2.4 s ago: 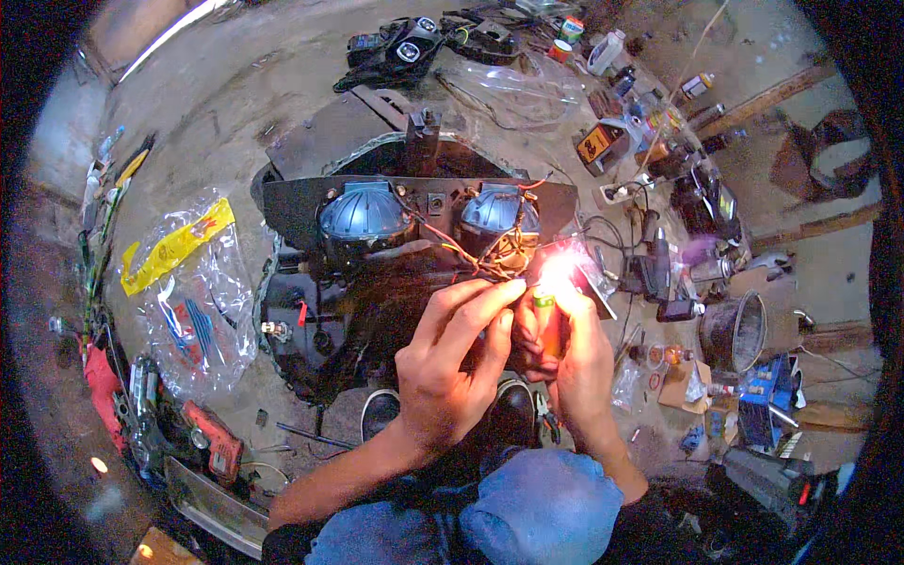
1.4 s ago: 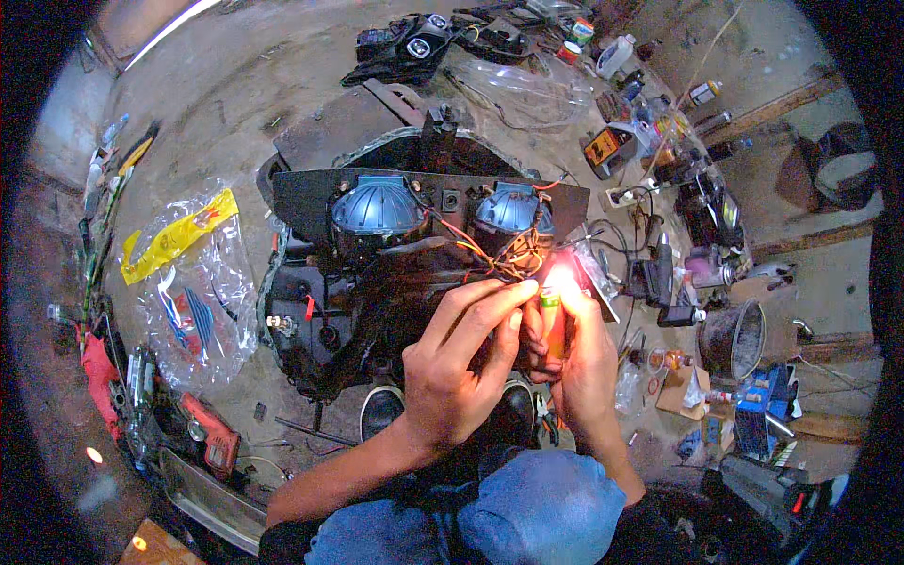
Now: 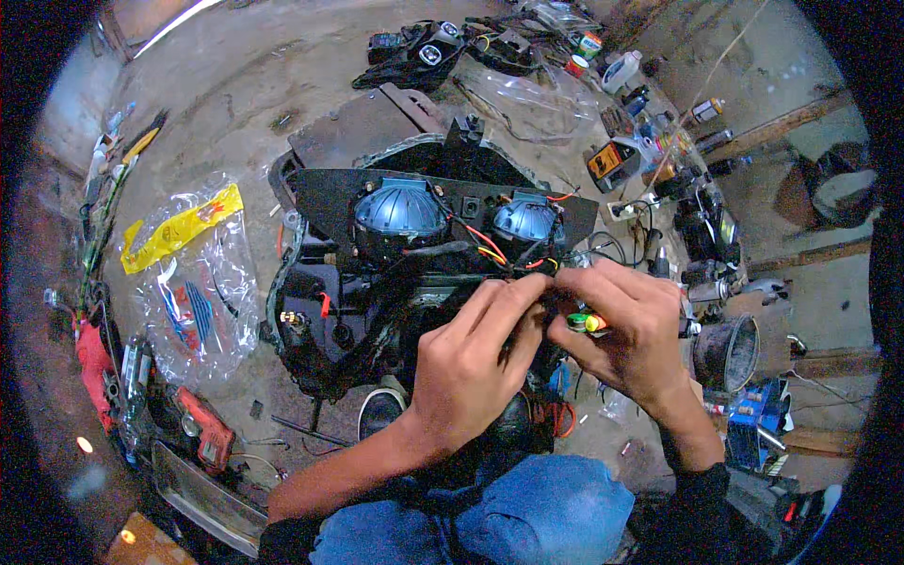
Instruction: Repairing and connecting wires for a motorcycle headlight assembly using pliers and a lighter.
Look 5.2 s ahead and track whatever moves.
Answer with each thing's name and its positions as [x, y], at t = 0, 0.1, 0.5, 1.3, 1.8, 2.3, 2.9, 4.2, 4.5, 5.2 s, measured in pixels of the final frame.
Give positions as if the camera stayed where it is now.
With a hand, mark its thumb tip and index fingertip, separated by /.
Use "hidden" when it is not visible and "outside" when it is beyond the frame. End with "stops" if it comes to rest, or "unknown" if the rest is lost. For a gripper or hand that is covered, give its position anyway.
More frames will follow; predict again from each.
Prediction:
orange lighter with green top: [589, 323] [589, 326] [814, 272] [739, 293] [583, 322] [549, 316] [560, 317] [595, 315] [581, 313] [754, 336]
red, yellow and black headlight wire bundle: [520, 266] [521, 265] [510, 261] [500, 264] [522, 256] [518, 261] [519, 260] [527, 265] [524, 266] [517, 270]
left hand: [531, 316]/[538, 285] [534, 313]/[540, 276] [533, 300]/[532, 282] [520, 296]/[522, 274] [533, 299]/[527, 275] [533, 301]/[528, 277] [537, 300]/[530, 280] [538, 299]/[542, 279] [535, 304]/[540, 279] [540, 302]/[541, 286]
right hand: [548, 330]/[560, 281] [548, 331]/[560, 283] [789, 240]/[789, 233] [580, 310]/[559, 355] [588, 288]/[548, 308] [585, 272]/[546, 309] [558, 310]/[555, 278] [570, 319]/[570, 265] [560, 316]/[568, 273] [747, 318]/[744, 321]

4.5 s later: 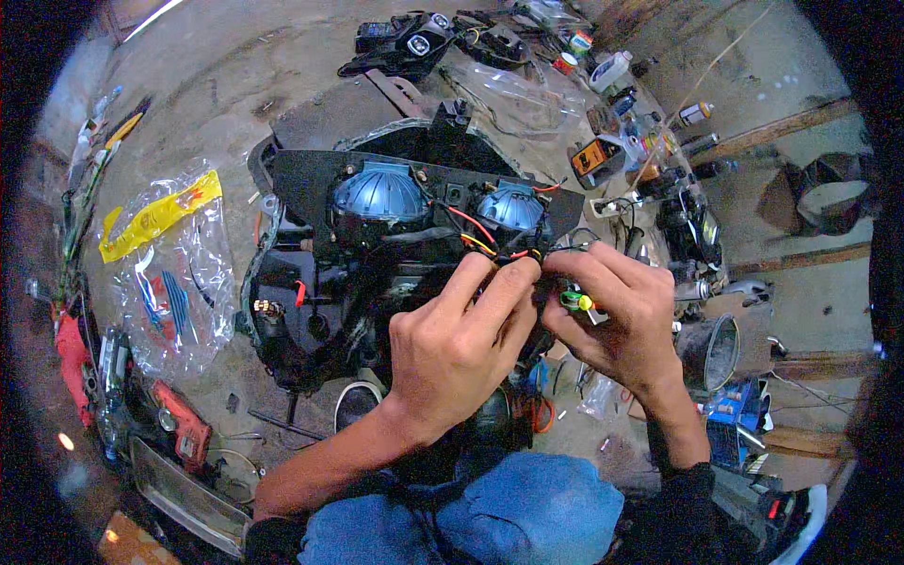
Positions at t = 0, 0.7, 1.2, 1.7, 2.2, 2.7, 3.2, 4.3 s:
orange lighter with green top: [579, 302] [738, 336] [590, 414] [539, 397] [521, 393] stops
red, yellow and black headlight wire bundle: [508, 257] [498, 261] [470, 254] [434, 248] [415, 253] [396, 259] [428, 258] [427, 255]
left hand: [518, 296]/[525, 270] [524, 294]/[525, 278] [507, 289]/[509, 266] [457, 268]/[483, 241] [428, 272]/[457, 251] [417, 302]/[422, 288] [449, 302]/[439, 289] [443, 306]/[459, 288]
right hand: [544, 309]/[553, 266] [730, 317]/[727, 321] [574, 405]/[576, 406] [527, 396]/[533, 394] [513, 395]/[518, 394] [538, 384]/[548, 369] [511, 350]/[518, 325] [505, 317]/[513, 299]

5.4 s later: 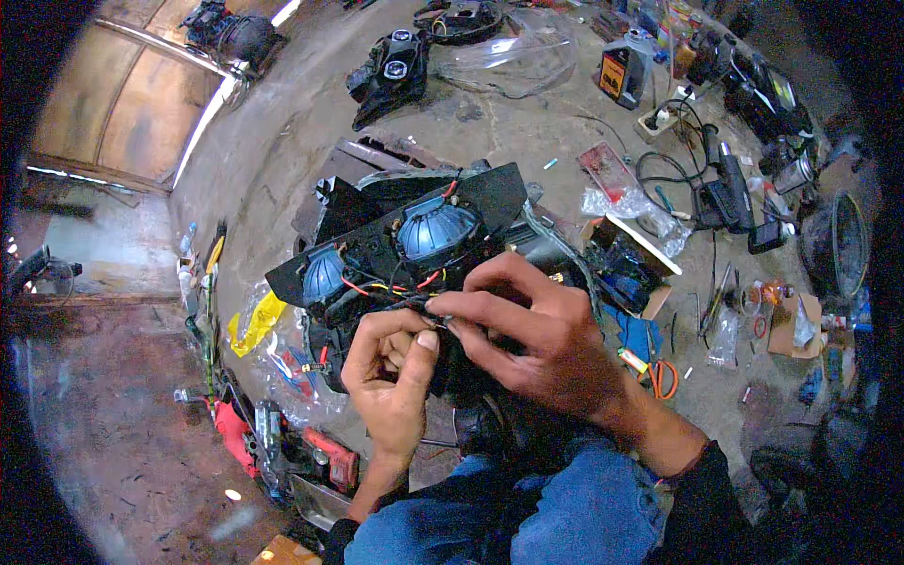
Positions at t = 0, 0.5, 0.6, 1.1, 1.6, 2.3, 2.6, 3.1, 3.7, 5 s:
red, yellow and black headlight wire bundle: [407, 291] [413, 292] [410, 289] [392, 291] [418, 290] [425, 283] [425, 283] [425, 283] [425, 283] [447, 273]
left hand: [428, 332]/[419, 326] [431, 330]/[415, 321] [425, 329]/[408, 318] [401, 329]/[386, 316] [367, 402]/[349, 391] [376, 449]/[374, 451] [360, 454]/[360, 456] [374, 330]/[343, 287] [371, 311]/[353, 270] [433, 288]/[420, 274]
right hand: [464, 330]/[449, 303] [455, 328]/[448, 306] [449, 330]/[443, 310] [430, 347]/[426, 316] [455, 319]/[452, 299] [631, 329]/[630, 336] [653, 366]/[649, 378] [635, 439]/[592, 434] [530, 358]/[511, 315] [529, 306]/[528, 279]

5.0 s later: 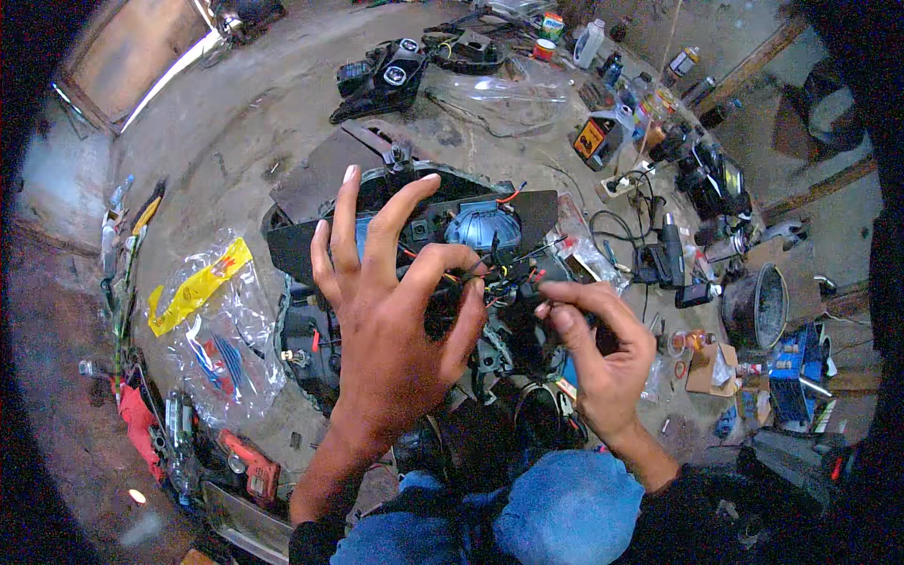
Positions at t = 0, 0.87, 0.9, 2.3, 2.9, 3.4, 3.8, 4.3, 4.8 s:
red, yellow and black headlight wire bundle: [484, 273] [496, 275] [494, 275] [504, 273] stops
right hand: [549, 313]/[548, 290] [524, 313]/[539, 305] [523, 313]/[538, 306] [530, 297]/[542, 287] [537, 297]/[549, 286] [545, 296]/[552, 264] [523, 292]/[527, 270] [540, 306]/[535, 274] [572, 269]/[577, 243]

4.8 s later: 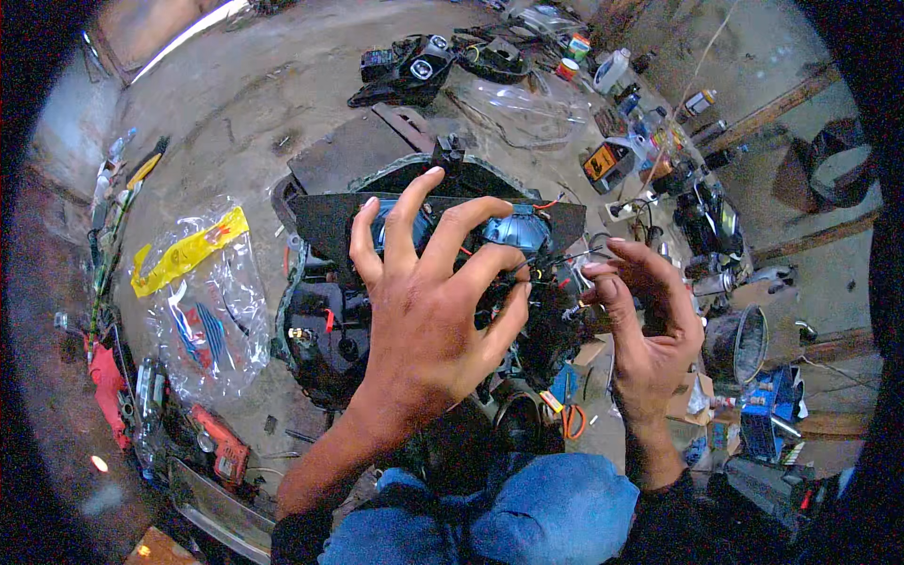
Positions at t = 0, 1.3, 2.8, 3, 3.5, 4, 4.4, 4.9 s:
right hand: [597, 280]/[604, 256] [569, 297]/[601, 245] [554, 297]/[566, 288] [551, 295]/[562, 285] [547, 293]/[559, 278] [541, 283]/[551, 270] [540, 291]/[547, 274] [551, 317]/[554, 287]

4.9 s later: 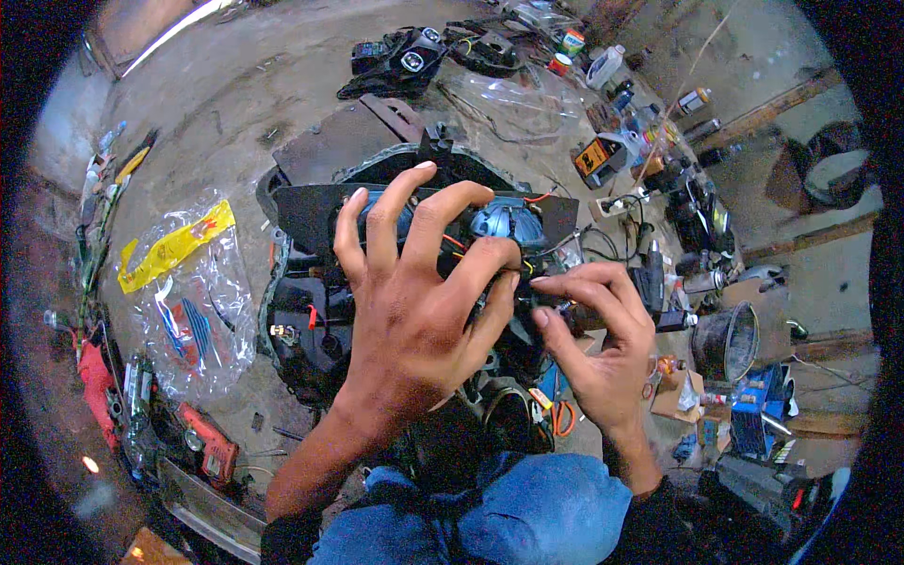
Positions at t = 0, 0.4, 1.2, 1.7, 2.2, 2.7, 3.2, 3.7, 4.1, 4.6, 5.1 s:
left hand: [490, 285]/[498, 262] [486, 297]/[496, 276] [488, 300]/[498, 276] [492, 299]/[497, 279] [488, 297]/[500, 281] [487, 296]/[500, 281] [487, 295]/[497, 276] stops
right hand: [541, 315]/[545, 283] [530, 315]/[540, 292] [534, 294]/[541, 278] [527, 294]/[531, 284] [534, 287]/[506, 304] [562, 321]/[560, 289] [541, 295]/[537, 290] [537, 305]/[533, 285] [520, 294]/[516, 287] [548, 293]/[520, 301] [546, 317]/[536, 282]

